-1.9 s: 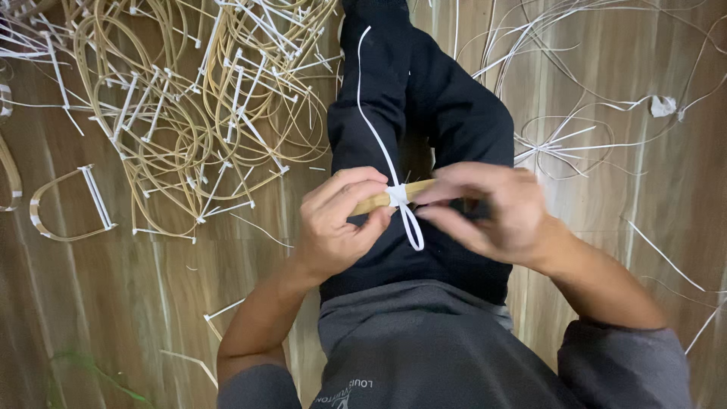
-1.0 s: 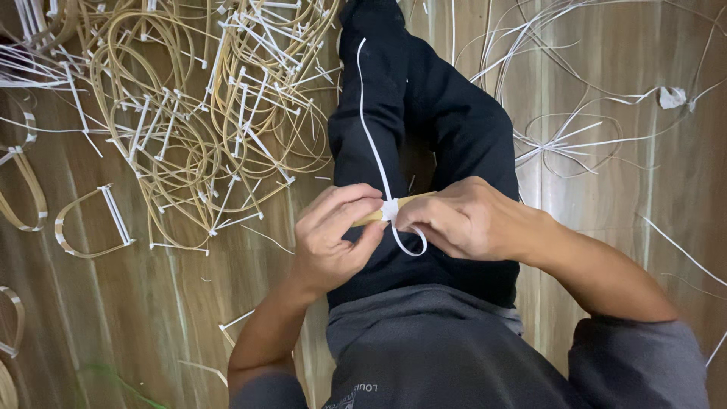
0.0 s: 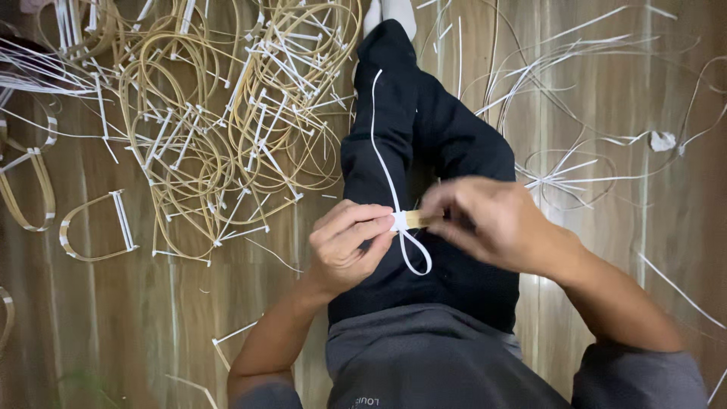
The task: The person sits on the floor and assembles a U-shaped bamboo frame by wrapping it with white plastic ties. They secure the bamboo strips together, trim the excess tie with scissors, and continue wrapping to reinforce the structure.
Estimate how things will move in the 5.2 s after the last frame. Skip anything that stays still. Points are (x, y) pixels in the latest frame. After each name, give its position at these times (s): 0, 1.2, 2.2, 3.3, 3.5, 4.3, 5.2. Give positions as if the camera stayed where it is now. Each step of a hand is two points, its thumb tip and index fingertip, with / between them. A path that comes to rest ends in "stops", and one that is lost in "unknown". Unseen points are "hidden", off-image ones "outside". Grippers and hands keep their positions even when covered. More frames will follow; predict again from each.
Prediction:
U-shaped bamboo frame with white crossbars: (398, 220) (387, 215) (396, 205) (395, 203) (395, 204) (394, 207) (392, 209)
long white plastic tie: (391, 185) (424, 158) (471, 205) (510, 227) (456, 143) (406, 160) (348, 177)
left hand: (394, 224)/(390, 218) (376, 220)/(383, 215) (374, 211)/(383, 195) (398, 210)/(386, 189) (399, 211)/(389, 188) (402, 222)/(391, 194) (387, 224)/(386, 221)
right hand: (436, 228)/(434, 206) (404, 201)/(397, 144) (397, 229)/(409, 219) (558, 209)/(564, 163) (478, 148)/(483, 108) (370, 227)/(374, 219) (403, 218)/(412, 169)

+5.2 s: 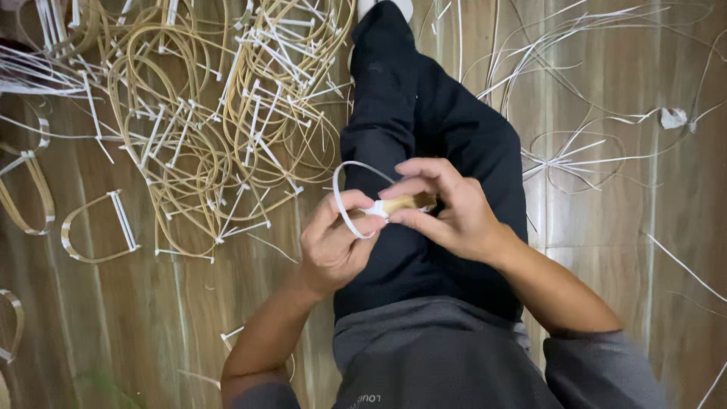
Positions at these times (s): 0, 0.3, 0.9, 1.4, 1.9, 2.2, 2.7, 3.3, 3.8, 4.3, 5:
U-shaped bamboo frame with white crossbars: (384, 207) (377, 209) (359, 181) (358, 180) (357, 188) (356, 191) (352, 192) (342, 198) (335, 206) (331, 210) (341, 214)
long white plastic tie: (338, 176) (316, 234) (185, 310) (268, 220) (72, 300) (69, 288) (89, 341) (185, 331) (491, 330) (475, 331) (449, 369)
left hand: (381, 222)/(378, 219) (377, 225)/(374, 222) (69, 274)/(90, 246) (294, 208)/(291, 202) (317, 199)/(305, 198) (328, 198)/(317, 205) (331, 200)/(323, 209) (324, 215)/(322, 212) (321, 221)/(318, 220) (320, 227)/(318, 226) (317, 228)/(318, 219)
right hand: (396, 215)/(403, 165) (394, 213)/(394, 180) (367, 163)/(371, 130) (364, 164)/(367, 130) (362, 178)/(359, 137) (360, 186)/(358, 148) (353, 193)/(353, 156) (343, 207)/(342, 173) (337, 214)/(337, 188) (335, 222)/(332, 199) (344, 225)/(343, 203)

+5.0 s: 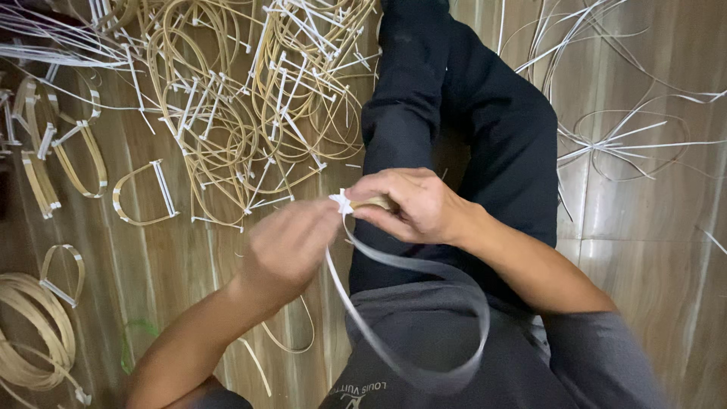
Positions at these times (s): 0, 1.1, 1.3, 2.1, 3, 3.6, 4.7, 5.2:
U-shaped bamboo frame with white crossbars: (354, 203) (385, 216) (381, 210) (389, 215) (382, 192) (406, 168) (404, 187) (399, 185)
long white plastic tie: (454, 375) (392, 251) (321, 134) (356, 148) (308, 231) (337, 226) (335, 282) (314, 279)
left hand: (329, 217)/(330, 209) (374, 198)/(377, 198) (381, 203)/(382, 203) (387, 206)/(386, 206) (368, 198)/(369, 186) (386, 186)/(404, 162) (380, 201)/(382, 209) (385, 201)/(382, 184)
right hand: (357, 215)/(357, 192) (402, 226)/(413, 206) (404, 226)/(416, 209) (409, 224)/(408, 226) (404, 182)/(399, 180) (429, 200)/(417, 198) (386, 215)/(384, 235) (381, 206)/(377, 221)

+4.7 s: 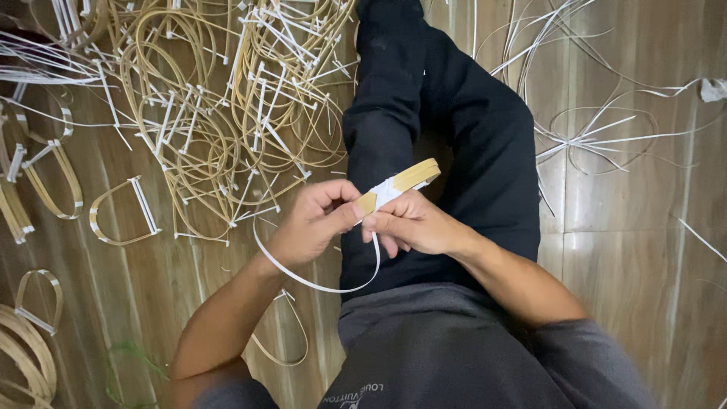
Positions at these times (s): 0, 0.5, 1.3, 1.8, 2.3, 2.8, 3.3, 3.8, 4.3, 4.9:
U-shaped bamboo frame with white crossbars: (386, 191) (382, 188) (224, 252) (314, 275) (320, 270) (328, 260) (322, 259) (345, 222) (344, 218) (350, 223)
long white plastic tie: (324, 289) (303, 287) (338, 239) (385, 324) (351, 307) (332, 298) (328, 292) (312, 224) (264, 246) (300, 258)
left hand: (363, 206)/(366, 213) (368, 205)/(363, 188) (286, 187)/(303, 188) (396, 228)/(407, 227) (405, 247)/(423, 234) (411, 247)/(418, 223) (415, 261)/(412, 259) (220, 221)/(231, 218) (127, 259)/(128, 254) (186, 246)/(178, 244)
right hand: (371, 219)/(370, 239) (366, 211)/(364, 226) (441, 212)/(429, 193) (403, 231)/(388, 213) (414, 253)/(400, 235) (428, 245)/(415, 231) (430, 246)/(418, 235) (443, 222)/(429, 210) stops

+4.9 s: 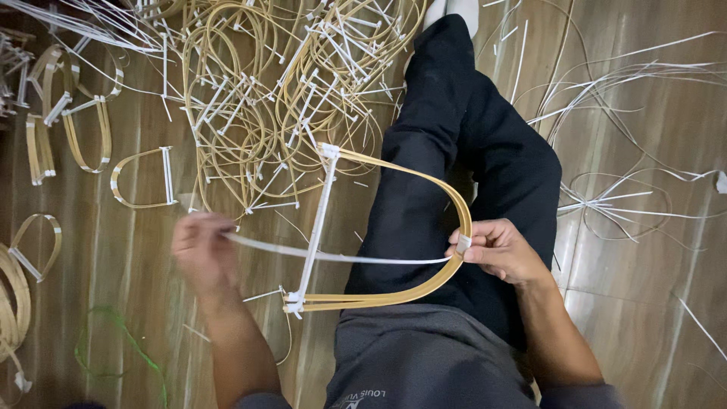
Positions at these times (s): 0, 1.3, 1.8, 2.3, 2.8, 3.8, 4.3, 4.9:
U-shaped bamboo frame with white crossbars: (375, 233) (341, 275) (339, 279) (335, 286) (338, 296) (394, 301) (406, 299) (408, 287)
long white plastic tie: (318, 256) (352, 252) (353, 247) (357, 244) (362, 252) (329, 281) (329, 284) (334, 281)
left hand: (214, 220)/(207, 216) (431, 276)/(422, 276) (434, 279)/(431, 273) (439, 276)/(439, 272) (436, 283)/(438, 276) (425, 301)/(423, 294) (427, 302)/(425, 296) (433, 303)/(432, 293)
right hand: (463, 250)/(452, 238) (445, 274)/(434, 260) (446, 276)/(433, 263) (442, 278)/(430, 266) (442, 279)/(431, 270) (452, 288)/(444, 281) (456, 287)/(447, 278) (461, 286)/(453, 276)

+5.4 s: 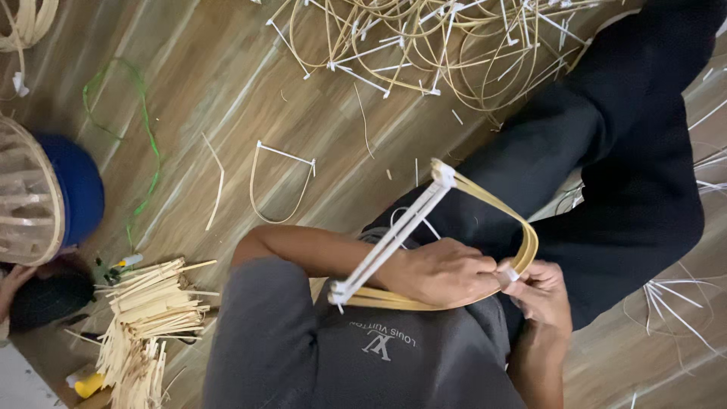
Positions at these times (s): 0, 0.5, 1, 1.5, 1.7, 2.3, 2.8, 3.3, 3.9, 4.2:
U-shaped bamboo frame with white crossbars: (443, 241) (429, 240) (428, 236) (416, 242) (413, 247) (412, 255) (416, 254) (416, 265) (400, 274) (400, 271)
long white plastic tie: (398, 211) (413, 201) (418, 220) (423, 241) (426, 250) (476, 187) (453, 245) (464, 284) (453, 200) (428, 191)
left hand: (488, 291)/(493, 280) (489, 280)/(503, 268) (509, 268)/(521, 249) (516, 262)/(514, 258) (490, 186)/(488, 185) (506, 250)/(513, 238) (505, 266)/(518, 261) (497, 210)/(500, 207) (498, 252)/(500, 248) (489, 264)/(493, 253)
right hand: (503, 282)/(502, 271) (502, 273)/(500, 262) (501, 273)/(495, 260) (496, 273)/(492, 259) (495, 273)/(489, 257) (491, 271)/(483, 252) (494, 268)/(489, 249) (481, 271)/(479, 261) (472, 265)/(468, 246) (476, 265)/(474, 247)

